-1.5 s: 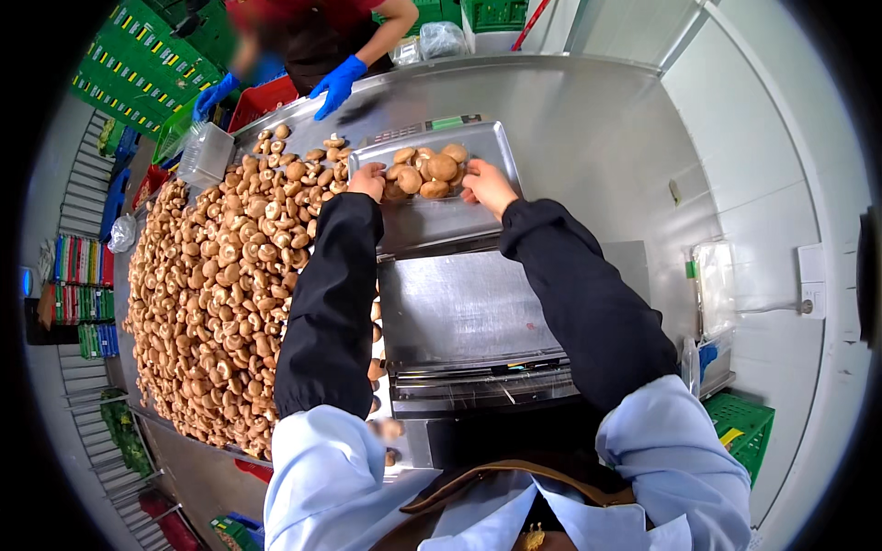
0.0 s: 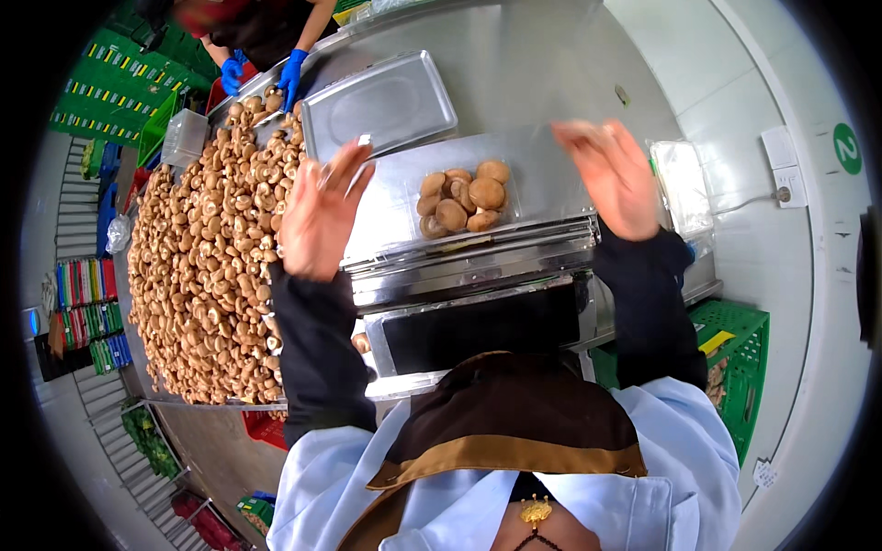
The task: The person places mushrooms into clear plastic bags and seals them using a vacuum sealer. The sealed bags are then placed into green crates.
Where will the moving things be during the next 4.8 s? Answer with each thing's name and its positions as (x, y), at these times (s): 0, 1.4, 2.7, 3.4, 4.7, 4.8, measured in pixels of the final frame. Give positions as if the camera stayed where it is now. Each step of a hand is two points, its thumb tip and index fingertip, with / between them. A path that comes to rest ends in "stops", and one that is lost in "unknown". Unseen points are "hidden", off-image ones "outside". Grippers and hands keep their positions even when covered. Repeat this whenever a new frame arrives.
clear tray of mushrooms: (463, 200) (488, 320) (609, 470) (637, 424) hidden hidden
clear tray of mushrooms: (258, 109) (258, 109) (258, 109) (258, 109) (356, 105) (370, 113)
clear plastic wrapping film: (471, 220) (472, 250) stops
left hand: (314, 178)/(326, 184) (428, 322)/(420, 318) (639, 454)/(669, 421) (634, 386)/(639, 382) (340, 115)/(330, 117) (353, 130)/(340, 128)
right hand: (595, 137)/(586, 147) (550, 309)/(549, 306) (639, 498)/(659, 457) (657, 437)/(659, 428) (393, 90)/(400, 93) (416, 101)/(423, 103)

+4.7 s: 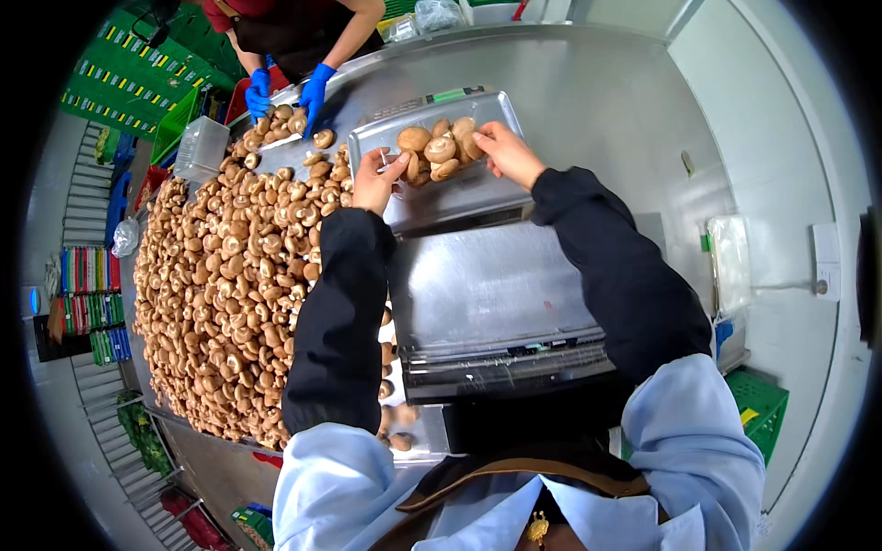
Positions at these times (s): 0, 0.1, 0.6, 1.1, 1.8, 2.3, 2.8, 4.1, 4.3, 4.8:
clear tray of mushrooms: hidden hidden hidden hidden hidden hidden hidden (689, 513) (689, 513) (668, 500)
clear tray of mushrooms: (437, 152) (463, 173) (542, 296) (542, 296) (542, 300) (560, 396) (549, 419) outside outside (674, 525)
clear plastic wrapping film: (503, 364) (503, 364) (503, 364) (540, 350) (530, 272) (547, 355) (562, 349) stops
left hand: (407, 155)/(389, 151) (430, 183)/(406, 171) (476, 298)/(454, 271) (462, 349)/(451, 353) (483, 240)/(477, 242) (496, 330)/(509, 353) (487, 391)/(477, 391) outside/(652, 538) (656, 541)/(661, 534) (668, 505)/(672, 508)
right hand: (476, 134)/(479, 137) (511, 161)/(514, 160) (600, 297)/(606, 277) (615, 335)/(621, 337) (573, 232)/(574, 233) (598, 331)/(579, 344) (597, 389)/(598, 383) (628, 516)/(627, 505) outside/(664, 544) (693, 531)/(692, 524)

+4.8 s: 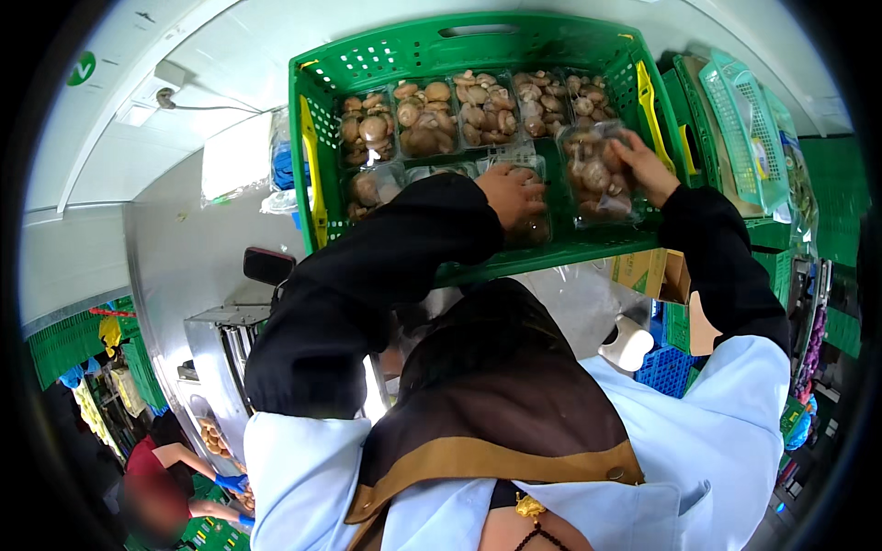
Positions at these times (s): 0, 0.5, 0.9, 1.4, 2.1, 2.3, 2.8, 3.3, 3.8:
clear tray of mushrooms: (598, 174) (567, 187) hidden hidden hidden hidden hidden hidden hidden
clear tray of mushrooms: (212, 437) (212, 437) (212, 437) (226, 407) (236, 397) (229, 405) (229, 405) (236, 397) (273, 418)
clear plastic wrapping film: (269, 394) (269, 394) (269, 394) (269, 394) (269, 394) (269, 394) (250, 429) (236, 392) (265, 414)
left hand: (522, 216)/(539, 200) (495, 228)/(502, 192) (223, 421)/(220, 412) (235, 433)/(234, 429) (249, 421)/(246, 414) (273, 447)/(273, 444) (265, 471)/(272, 472) (226, 412)/(233, 411) (257, 436)/(284, 427)
right hand: (616, 141)/(611, 132) (613, 170)/(599, 144) (300, 306)/(289, 305) (209, 402)/(207, 395) (226, 365)/(223, 361) (229, 345)/(220, 336) (223, 364)/(231, 360) (210, 372)/(218, 361) (237, 396)/(261, 386)

